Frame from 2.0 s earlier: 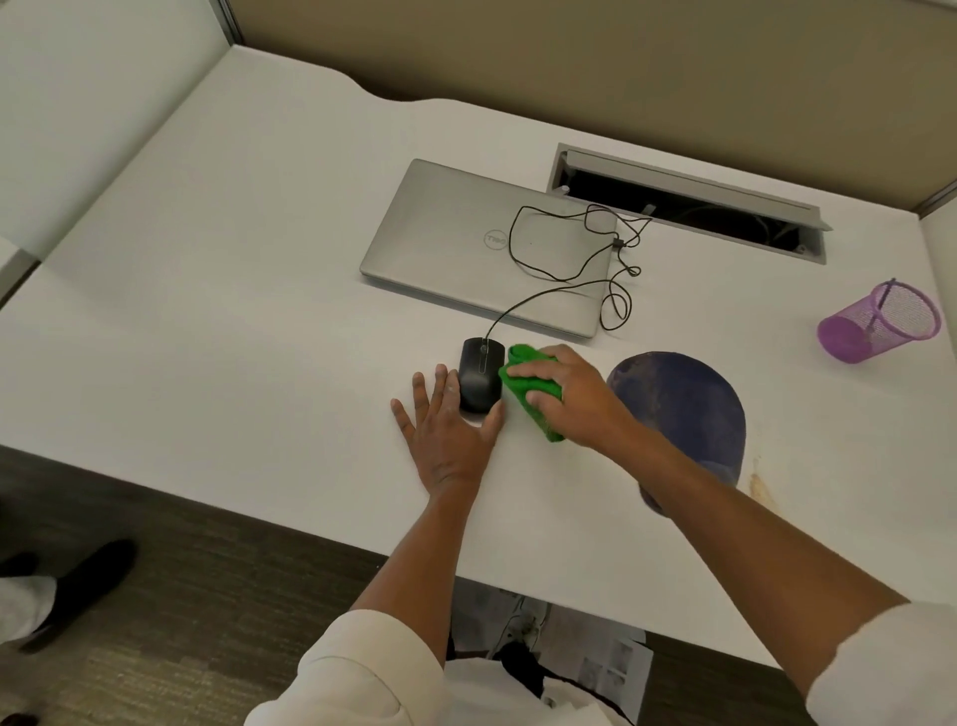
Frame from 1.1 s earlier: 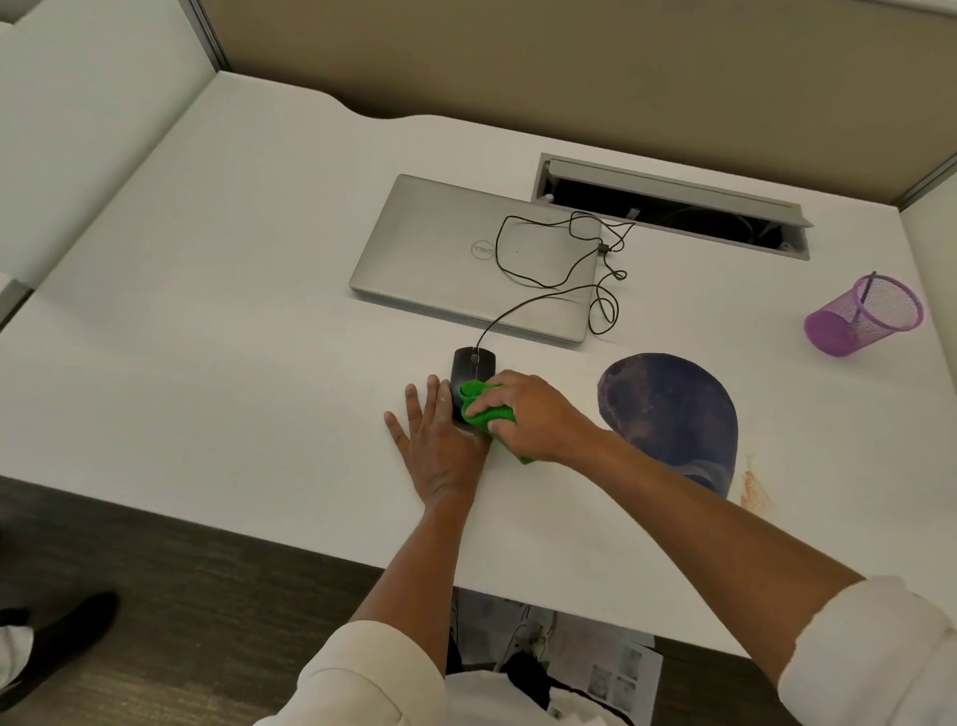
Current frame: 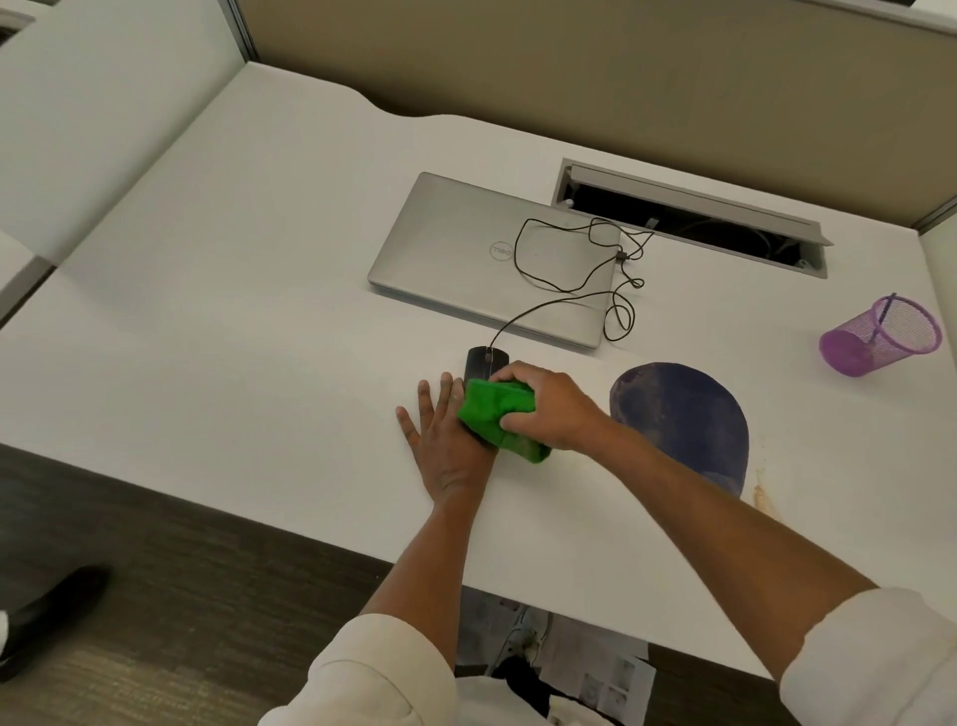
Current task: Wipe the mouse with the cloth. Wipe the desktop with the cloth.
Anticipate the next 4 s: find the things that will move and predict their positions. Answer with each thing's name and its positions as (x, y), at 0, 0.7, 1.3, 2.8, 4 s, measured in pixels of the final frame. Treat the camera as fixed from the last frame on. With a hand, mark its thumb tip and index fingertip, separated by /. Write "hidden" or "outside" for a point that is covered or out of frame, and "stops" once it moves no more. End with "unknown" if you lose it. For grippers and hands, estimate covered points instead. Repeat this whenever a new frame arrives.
green cloth: (501, 415) (517, 401) (492, 394) (539, 360) (562, 398)
left hand: (491, 415)/(453, 378) (499, 414)/(454, 379) (501, 409)/(456, 378) (503, 410)/(453, 378) (490, 432)/(434, 385)
right hand: (505, 419)/(491, 382) (525, 400)/(518, 366) (510, 414)/(489, 373) (549, 383)/(539, 334) (575, 422)/(568, 366)

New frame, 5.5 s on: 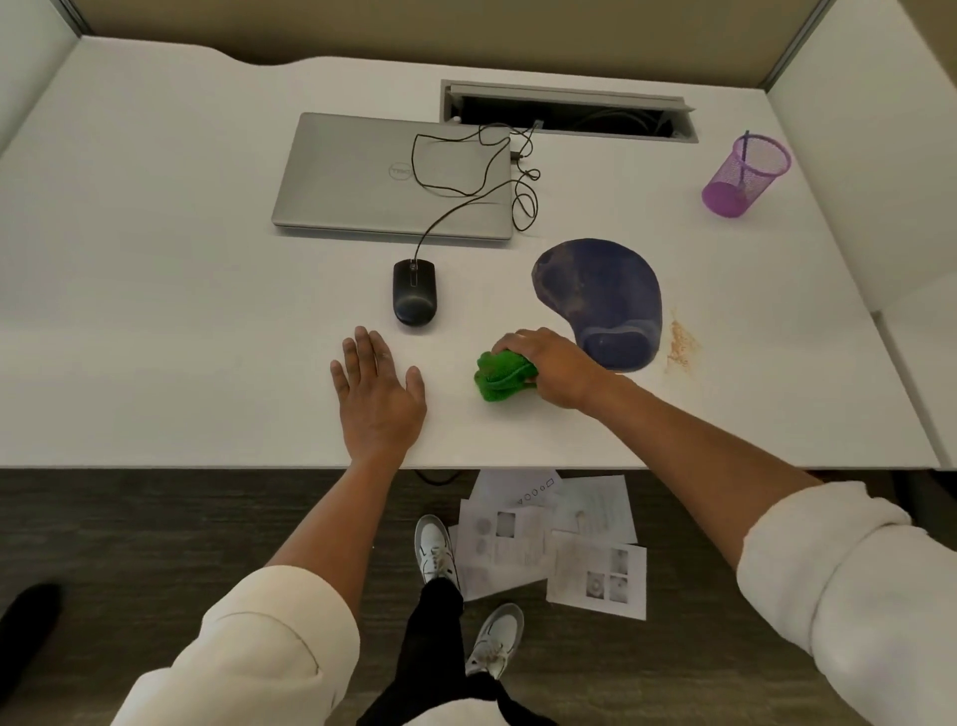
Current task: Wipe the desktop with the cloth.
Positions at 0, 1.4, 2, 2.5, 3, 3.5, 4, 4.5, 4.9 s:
green cloth: (505, 376) (703, 265) (688, 295) (686, 389) (736, 443) (730, 456) (730, 445) (710, 334) (727, 306)
left hand: (409, 372)/(366, 337) (468, 389)/(437, 350) (468, 387)/(435, 349) (467, 389)/(437, 353) (468, 389)/(437, 354) (467, 388)/(437, 351) (533, 390)/(515, 343) (671, 319)/(681, 337) (706, 293)/(707, 319)
right hand: (539, 381)/(500, 356) (710, 284)/(714, 253) (708, 318)/(695, 282) (727, 410)/(685, 367) (776, 491)/(740, 434) (768, 499)/(740, 440) (716, 463)/(745, 417) (705, 337)/(699, 330) (732, 309)/(734, 313)

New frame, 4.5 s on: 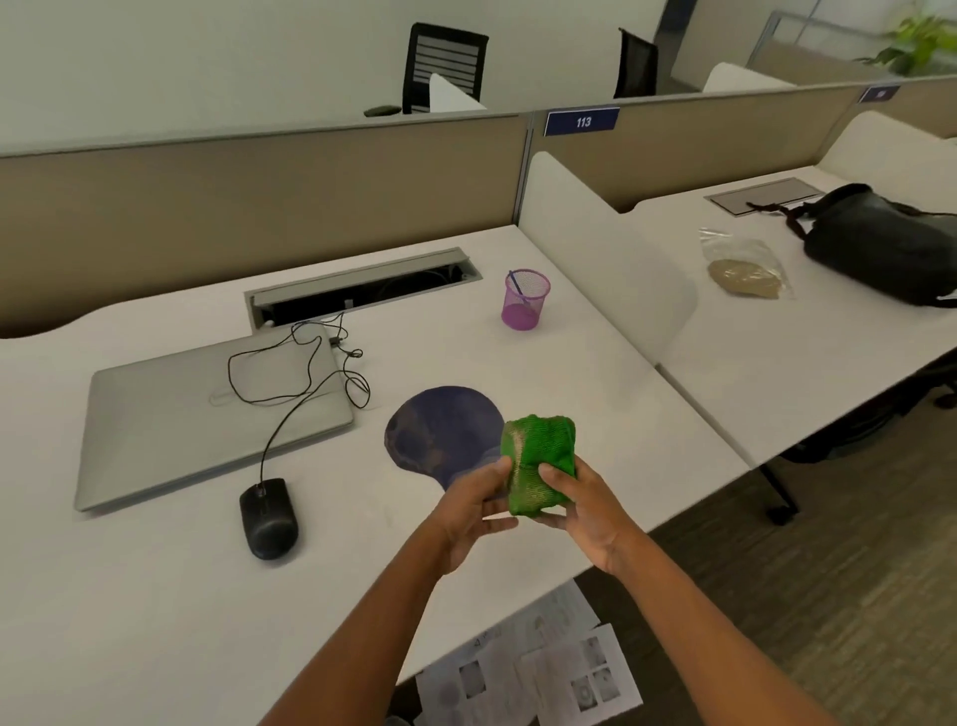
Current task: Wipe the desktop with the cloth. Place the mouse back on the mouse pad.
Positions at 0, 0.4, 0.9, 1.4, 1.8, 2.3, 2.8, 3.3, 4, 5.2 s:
green cloth: (538, 461) (542, 431) (556, 354) (553, 337) (550, 365) stops
dark blue mouse pad: (446, 436) (446, 436) (446, 436) (446, 436) (446, 436) (446, 436) (446, 436) (453, 443) (441, 387) (434, 375)
left hand: (505, 459)/(521, 466) (523, 426)/(536, 438) (514, 345)/(535, 366) (525, 330)/(526, 338) (520, 361)/(502, 367) (505, 350)/(475, 352) (476, 479)/(441, 451) (482, 499)/(461, 469) (455, 438)/(440, 414) (373, 465)/(353, 427)
right hand: (535, 468)/(532, 454) (545, 435)/(553, 426) (570, 333)/(565, 333) (579, 322)/(574, 320) (580, 356)/(584, 340) (586, 343)/(595, 318) (506, 445)/(496, 412) (503, 490)/(484, 455) (478, 428)/(465, 400) (360, 456)/(358, 417)

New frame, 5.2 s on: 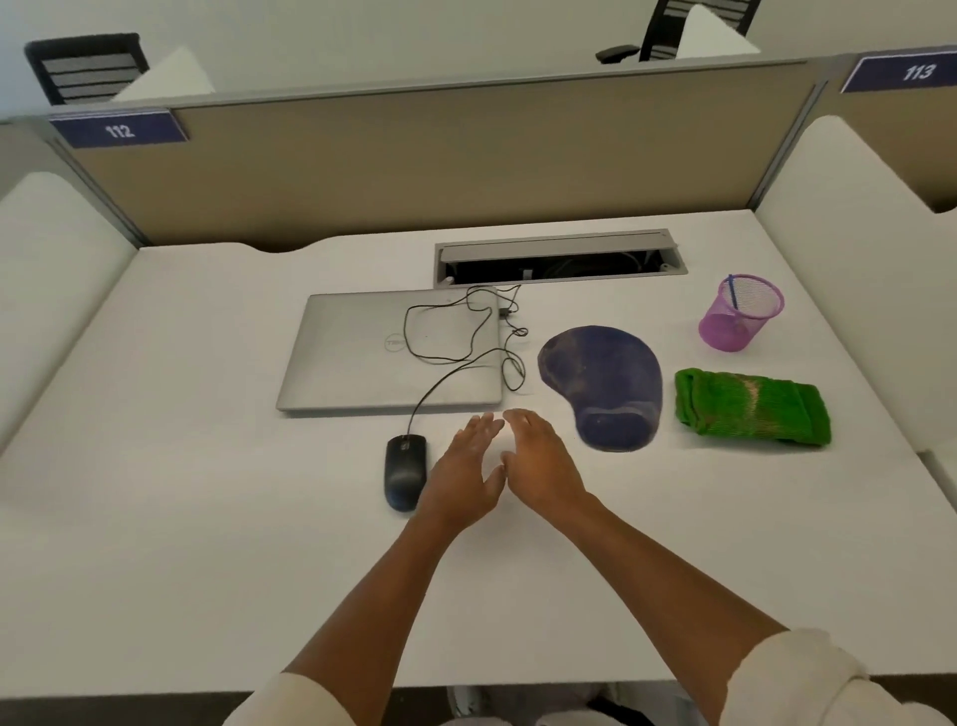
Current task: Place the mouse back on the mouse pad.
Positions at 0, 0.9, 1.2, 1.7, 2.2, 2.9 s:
black wired mouse: (405, 472) (406, 461) (450, 443) (564, 373) (602, 358) (597, 362)
left hand: (507, 461)/(498, 415) (367, 485)/(346, 447) stops
right hand: (496, 447)/(505, 406) (386, 482)/(409, 431) (436, 465)/(454, 414) (557, 390)/(580, 350) (587, 375)/(615, 346) (578, 374)/(616, 337)

